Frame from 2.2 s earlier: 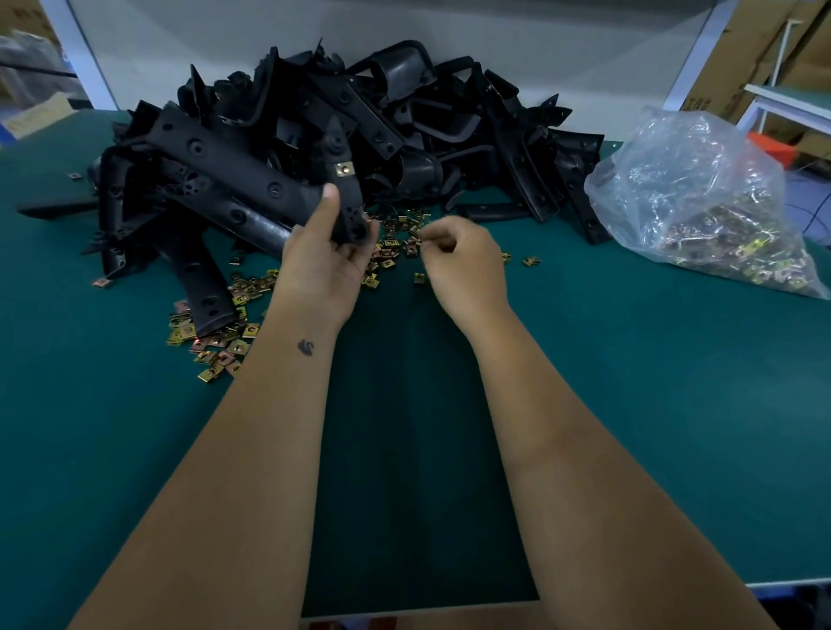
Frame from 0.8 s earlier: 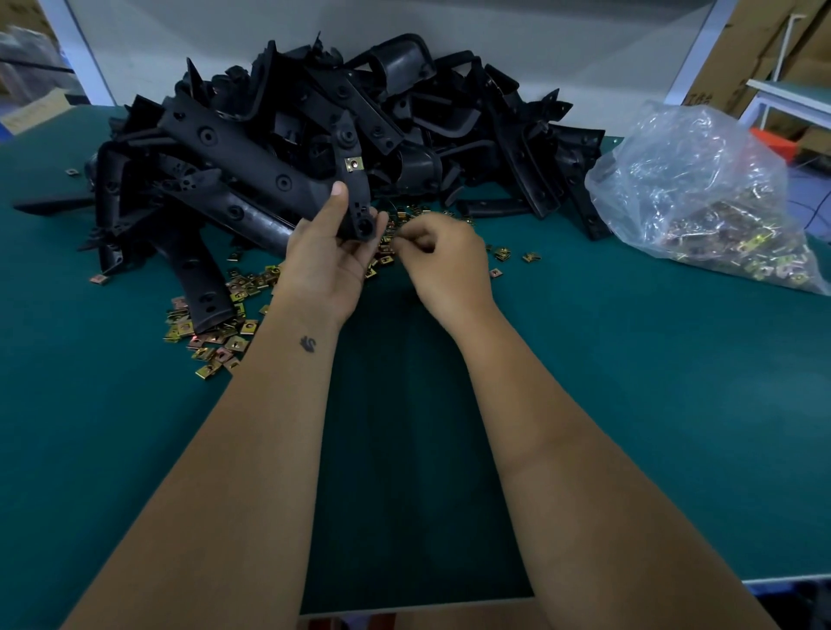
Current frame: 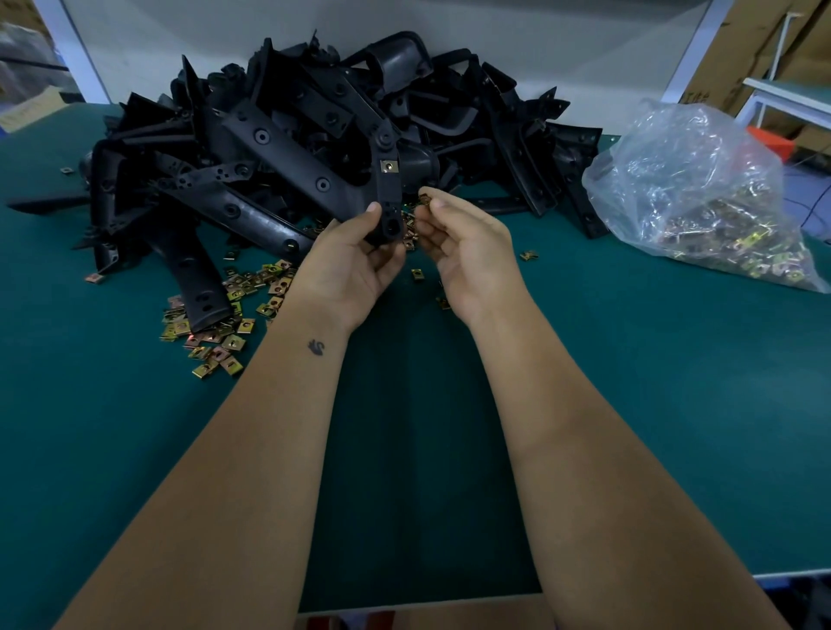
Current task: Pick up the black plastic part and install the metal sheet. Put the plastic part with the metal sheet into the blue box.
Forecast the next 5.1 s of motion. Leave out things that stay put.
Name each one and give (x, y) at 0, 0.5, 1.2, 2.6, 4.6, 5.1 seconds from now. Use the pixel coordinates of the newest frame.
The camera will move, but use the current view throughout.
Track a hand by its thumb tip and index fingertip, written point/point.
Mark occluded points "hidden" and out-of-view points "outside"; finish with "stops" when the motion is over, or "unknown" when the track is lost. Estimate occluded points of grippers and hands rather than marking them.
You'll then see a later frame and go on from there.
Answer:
black plastic bracket: (325, 186) (329, 186) (337, 181) (338, 185) outside outside
small brass metal clip: (423, 199) (413, 208) (407, 214) (403, 206) hidden hidden
left hand: (382, 207)/(387, 204) (388, 208)/(396, 204) (389, 208)/(395, 200) (391, 205)/(397, 200) outside outside
right hand: (430, 211)/(419, 195) (416, 218)/(411, 200) (409, 221)/(411, 197) (409, 211)/(408, 214) unknown

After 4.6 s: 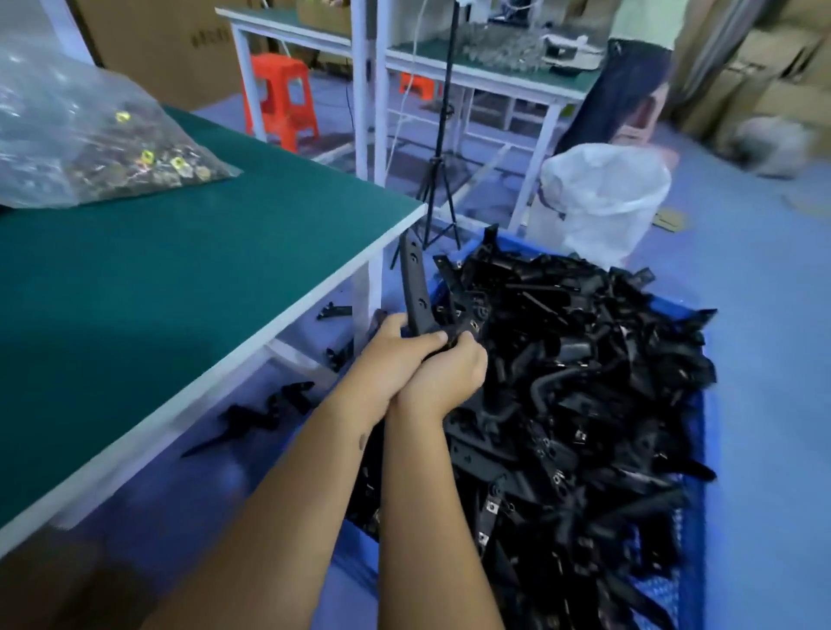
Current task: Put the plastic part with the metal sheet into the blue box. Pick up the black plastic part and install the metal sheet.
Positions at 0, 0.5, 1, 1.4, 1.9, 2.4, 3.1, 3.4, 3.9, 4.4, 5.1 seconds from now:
black plastic bracket: (426, 316) (472, 321) hidden hidden hidden hidden hidden hidden hidden hidden hidden
left hand: (442, 334)/(436, 326) (453, 330)/(466, 318) (155, 222)/(174, 205) outside outside outside outside outside outside outside outside

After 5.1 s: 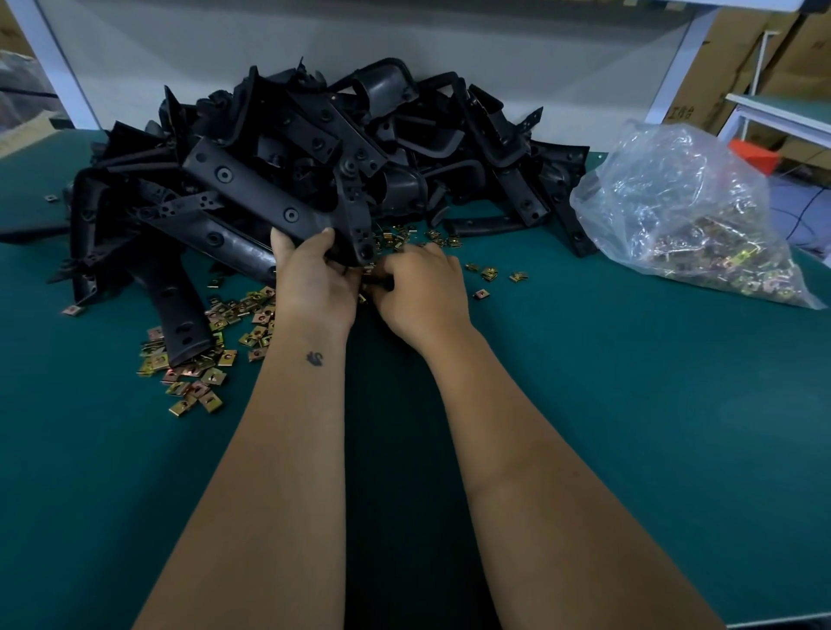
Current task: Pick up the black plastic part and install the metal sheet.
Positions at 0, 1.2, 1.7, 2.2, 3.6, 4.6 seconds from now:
black plastic bracket: (295, 217) (351, 225) (355, 225) (356, 222) (355, 221) (365, 223)
left hand: (338, 238)/(314, 208) (393, 220)/(379, 216) (401, 226)/(384, 214) (406, 228)/(386, 212) (406, 224)/(372, 207) (414, 246)/(391, 209)
right hand: (376, 280)/(376, 275) (431, 228)/(423, 223) (424, 230)/(418, 223) (418, 229)/(413, 227) (413, 222)/(410, 230) (411, 212)/(418, 248)

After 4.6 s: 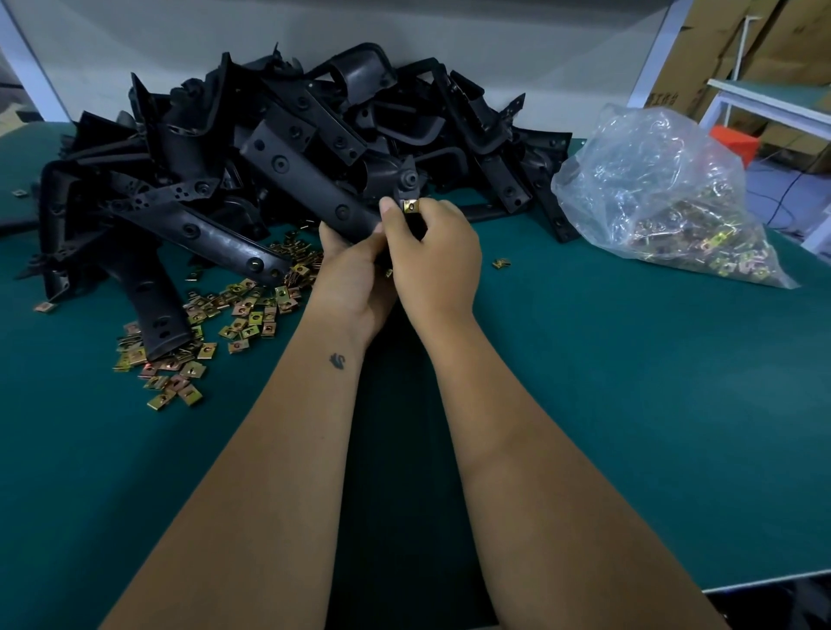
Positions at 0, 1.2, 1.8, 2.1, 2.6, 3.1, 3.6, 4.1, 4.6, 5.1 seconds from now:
black plastic bracket: (344, 212) (270, 199) (306, 209) (309, 208) (310, 208) (312, 207) (319, 202) (326, 204) (316, 191) (306, 210)
small brass metal clip: (410, 205) (331, 186) (363, 187) (364, 183) (363, 179) (368, 180) (382, 185) (392, 194) (381, 172) (366, 172)
left hand: (395, 234)/(370, 197) (315, 212)/(304, 203) (359, 233)/(340, 207) (363, 228)/(344, 203) (363, 228)/(355, 200) (369, 229)/(356, 202) (380, 232)/(355, 198) (386, 241)/(362, 205) (368, 222)/(364, 196) (369, 232)/(370, 205)
right hand: (389, 199)/(398, 236) (383, 265)/(371, 257) (404, 234)/(398, 214) (399, 225)/(397, 199) (394, 222)/(387, 206) (388, 226)/(380, 210) (394, 225)/(408, 207) (390, 234)/(400, 218) (395, 208)/(397, 202) (362, 215)/(378, 233)

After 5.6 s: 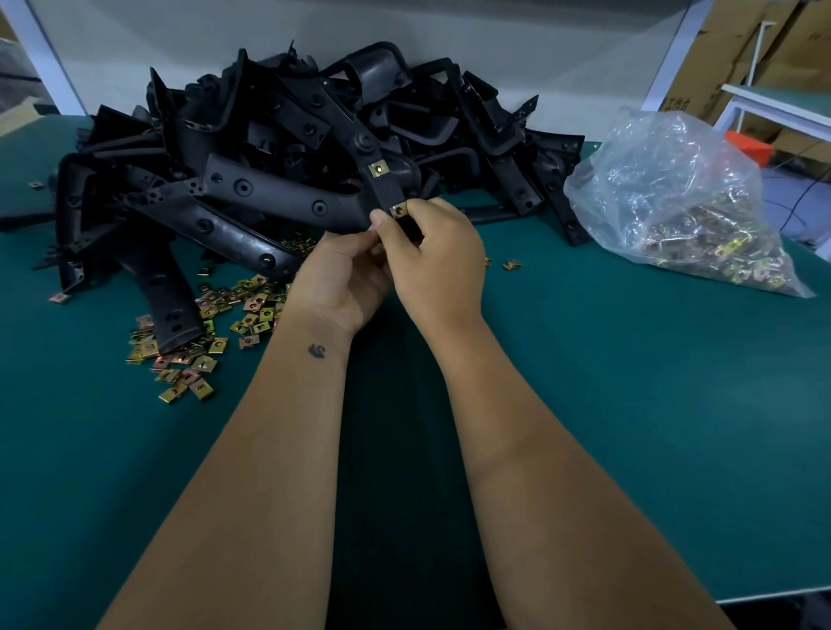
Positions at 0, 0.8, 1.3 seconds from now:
black plastic bracket: (322, 208) (405, 199) outside
small brass metal clip: (378, 168) (484, 190) hidden
small brass metal clip: (399, 209) (495, 231) outside
left hand: (386, 233)/(395, 206) (455, 238)/(442, 213) outside
right hand: (380, 211)/(394, 238) (474, 220)/(472, 237) outside

